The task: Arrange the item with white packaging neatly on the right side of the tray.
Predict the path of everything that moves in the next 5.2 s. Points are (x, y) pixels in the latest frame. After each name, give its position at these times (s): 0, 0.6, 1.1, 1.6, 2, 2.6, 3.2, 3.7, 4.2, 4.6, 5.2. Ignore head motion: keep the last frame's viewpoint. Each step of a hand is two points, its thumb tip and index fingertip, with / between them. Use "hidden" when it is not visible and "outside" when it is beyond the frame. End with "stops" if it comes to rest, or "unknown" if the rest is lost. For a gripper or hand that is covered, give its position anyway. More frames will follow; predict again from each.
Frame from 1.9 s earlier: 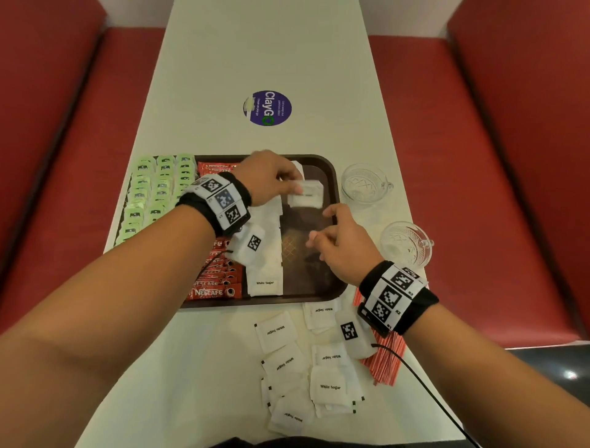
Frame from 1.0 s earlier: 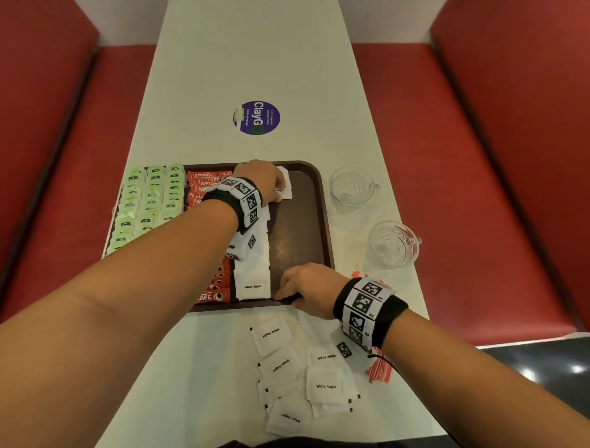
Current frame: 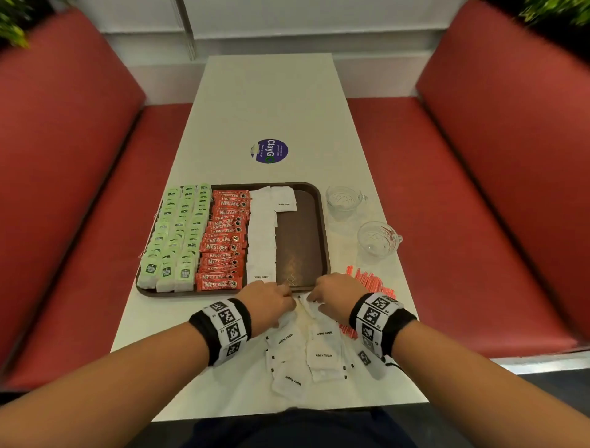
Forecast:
white sugar packet: (285, 320) (279, 301) (277, 294) (282, 265) (284, 244) (285, 202) (287, 209) hidden hidden hidden hidden
white sugar packet: (313, 308) (304, 305) (308, 305) (304, 280) (305, 249) (303, 224) (297, 231) (293, 211) (287, 213) (292, 213) (286, 214)
left hand: (277, 321)/(291, 303) (277, 307)/(281, 293) (276, 298)/(276, 292) (281, 262)/(286, 257) (282, 243)/(286, 236) (282, 201)/(282, 194) (286, 200)/(279, 190) (290, 208)/(288, 205) (286, 212)/(281, 203) (297, 217)/(296, 210) (303, 307)/(307, 301)
right hand: (317, 302)/(305, 297) (310, 312)/(305, 290) (314, 305)/(327, 296) (318, 281)/(304, 267) (304, 252)/(305, 247) (296, 226)/(303, 228) (300, 230)/(301, 235) (296, 230)/(304, 217) (307, 287)/(303, 287) (307, 287)/(302, 283) (323, 310)/(320, 304)

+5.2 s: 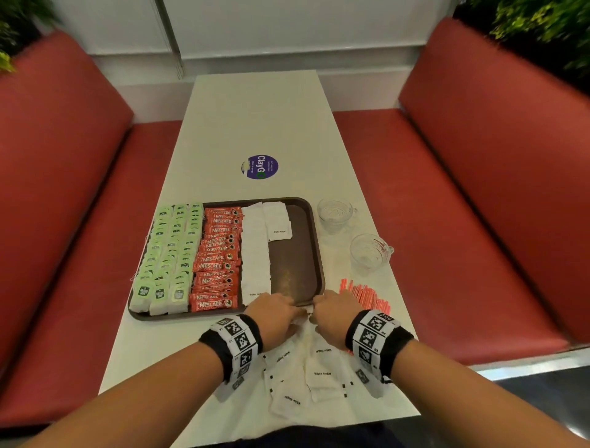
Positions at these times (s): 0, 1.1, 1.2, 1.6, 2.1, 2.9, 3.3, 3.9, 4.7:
white sugar packet: hidden (293, 323) (286, 314) (275, 288) (279, 234) (281, 234) hidden hidden hidden
white sugar packet: hidden hidden (299, 330) (301, 338) (300, 299) (294, 263) (285, 235) (282, 245) (280, 245)
left hand: (299, 324)/(303, 317) (283, 326)/(287, 314) (278, 318)/(286, 303) (274, 288)/(272, 283) (273, 231)/(275, 228) (286, 220)/(278, 228) (279, 231)/(278, 231) (279, 238)/(275, 233) (290, 308)/(285, 308)
right hand: (320, 325)/(316, 320) (307, 328)/(311, 318) (306, 330)/(312, 318) (308, 331)/(307, 329) (306, 295)/(291, 279) (297, 256)/(296, 258) (291, 238)/(292, 239) (294, 252)/(293, 248) (301, 313)/(307, 301)

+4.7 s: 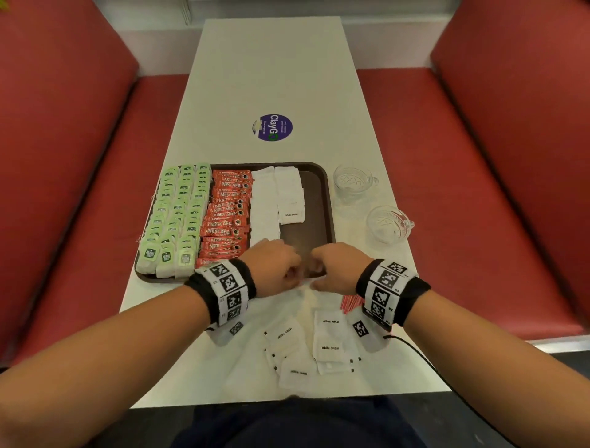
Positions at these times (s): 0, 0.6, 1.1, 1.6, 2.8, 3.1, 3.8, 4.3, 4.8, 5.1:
white sugar packet: (298, 373) (296, 349) (290, 308) (289, 258) (294, 219) (294, 220) hidden hidden hidden hidden
white sugar packet: (330, 346) (321, 337) (313, 313) (314, 254) (321, 223) (318, 225) (293, 225) stops
left hand: (299, 279)/(294, 278) (299, 361)/(299, 338) (288, 315)/(300, 296) (288, 258)/(288, 251) (295, 213)/(291, 203) (304, 201)/(298, 204) (289, 219)/(284, 218) (290, 229)/(288, 224) (292, 276)/(290, 271) (284, 306)/(282, 289)
right hand: (310, 285)/(318, 273) (326, 353)/(324, 325) (317, 317)/(321, 312) (303, 270)/(313, 256) (326, 216)/(330, 226) (320, 223)/(320, 220) (310, 224)/(306, 226) (306, 228)/(306, 228) (309, 270)/(312, 262) (318, 308)/(323, 292)

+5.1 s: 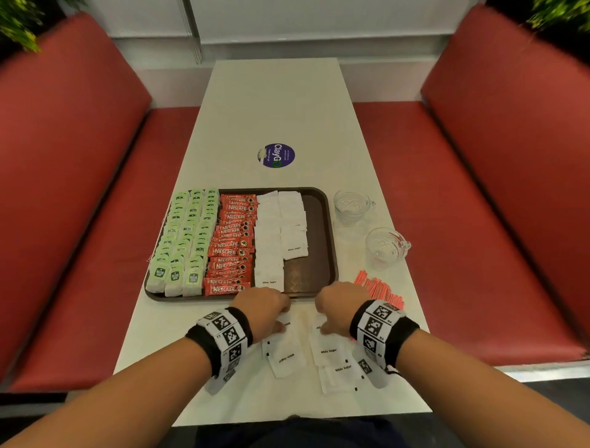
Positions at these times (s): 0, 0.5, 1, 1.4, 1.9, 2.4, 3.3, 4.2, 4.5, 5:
white sugar packet: (283, 326) (288, 316) (280, 280) (293, 262) (297, 256) (299, 254) hidden hidden hidden hidden
white sugar packet: (322, 328) (311, 320) (302, 284) (314, 266) (318, 266) (314, 257) (297, 260) stops
white sugar packet: hidden hidden (281, 334) (281, 334) (281, 334) (281, 334) (281, 334) (281, 334) (286, 328) (281, 312)
white sugar packet: (328, 349) (328, 349) (328, 349) (328, 349) (328, 349) (328, 349) (328, 349) (328, 349) (313, 341) (321, 347)
left hand: (288, 324)/(286, 308) (287, 321)/(288, 310) (283, 285)/(288, 277) (290, 262)/(290, 261) (294, 252)/(286, 240) (299, 258)/(297, 249) (294, 269)/(291, 257) (288, 324)/(285, 314) (290, 333)/(291, 313) (287, 315)/(285, 307)
right hand: (321, 326)/(326, 311) (320, 320)/(320, 317) (305, 287)/(302, 281) (302, 265)/(303, 264) (320, 254)/(319, 259) (320, 247)/(319, 246) (314, 257)/(308, 258) (310, 350)/(310, 322) (318, 356)/(314, 326) (322, 334)/(325, 334)

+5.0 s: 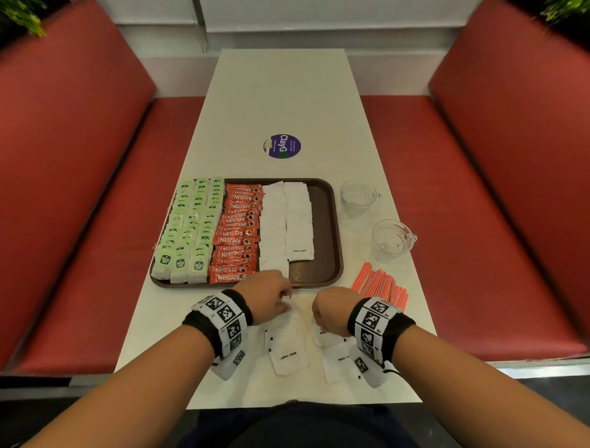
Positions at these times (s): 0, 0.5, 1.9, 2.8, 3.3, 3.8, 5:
white sugar packet: (286, 301) (295, 248) hidden hidden hidden hidden hidden
white sugar packet: (325, 336) (315, 295) (311, 256) (304, 258) (302, 258) (302, 258) hidden
white sugar packet: (289, 356) (289, 356) (289, 356) (289, 356) (289, 356) (292, 333) (304, 264)
white sugar packet: (342, 362) (342, 362) (342, 362) (342, 362) (342, 362) (340, 352) (325, 291)
left hand: (292, 304)/(290, 296) (294, 250)/(295, 245) (306, 256)/(307, 247) (302, 265)/(303, 254) (301, 348)/(303, 323) (290, 346)/(299, 321) (307, 262)/(304, 246)
right hand: (327, 323)/(329, 324) (318, 281)/(317, 284) (314, 246)/(311, 246) (319, 260)/(316, 260) (328, 339)/(328, 313) (344, 359)/(341, 334) (317, 304)/(326, 290)

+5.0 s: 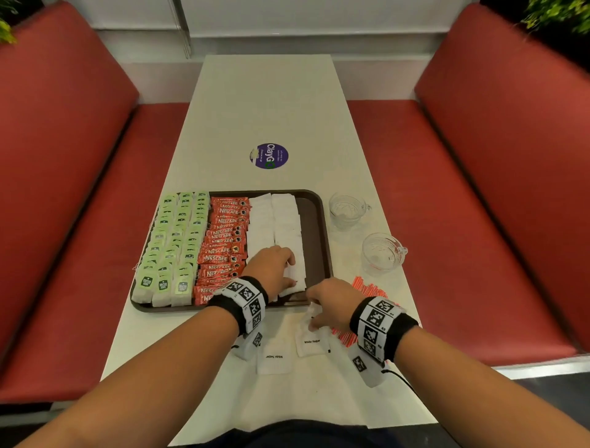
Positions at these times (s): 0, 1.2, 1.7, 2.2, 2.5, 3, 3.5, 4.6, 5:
white sugar packet: (315, 311) (290, 279) (292, 280) (291, 278) (291, 278) (291, 278) (291, 278) hidden hidden
white sugar packet: (274, 358) (274, 358) (274, 358) (274, 358) (277, 356) (283, 352) (276, 290) (292, 286) (293, 284)
white sugar packet: (312, 342) (312, 342) (312, 342) (312, 342) (312, 342) (312, 340) (300, 288) (315, 260) (307, 264)
left hand: (296, 280)/(293, 262) (285, 277)/(283, 274) (289, 286)/(292, 275) (290, 297)/(290, 287) (285, 362)/(285, 336) (282, 364)/(283, 343) (279, 286)/(284, 279) (291, 285)/(284, 273) (292, 287)/(293, 272)
right hand: (307, 325)/(316, 310) (318, 270)/(310, 271) (312, 271)/(304, 264) (303, 294)/(303, 280) (307, 344)/(308, 319) (316, 349)/(317, 332) (307, 294)/(305, 285) (315, 262)/(312, 267) (306, 268)/(302, 273)

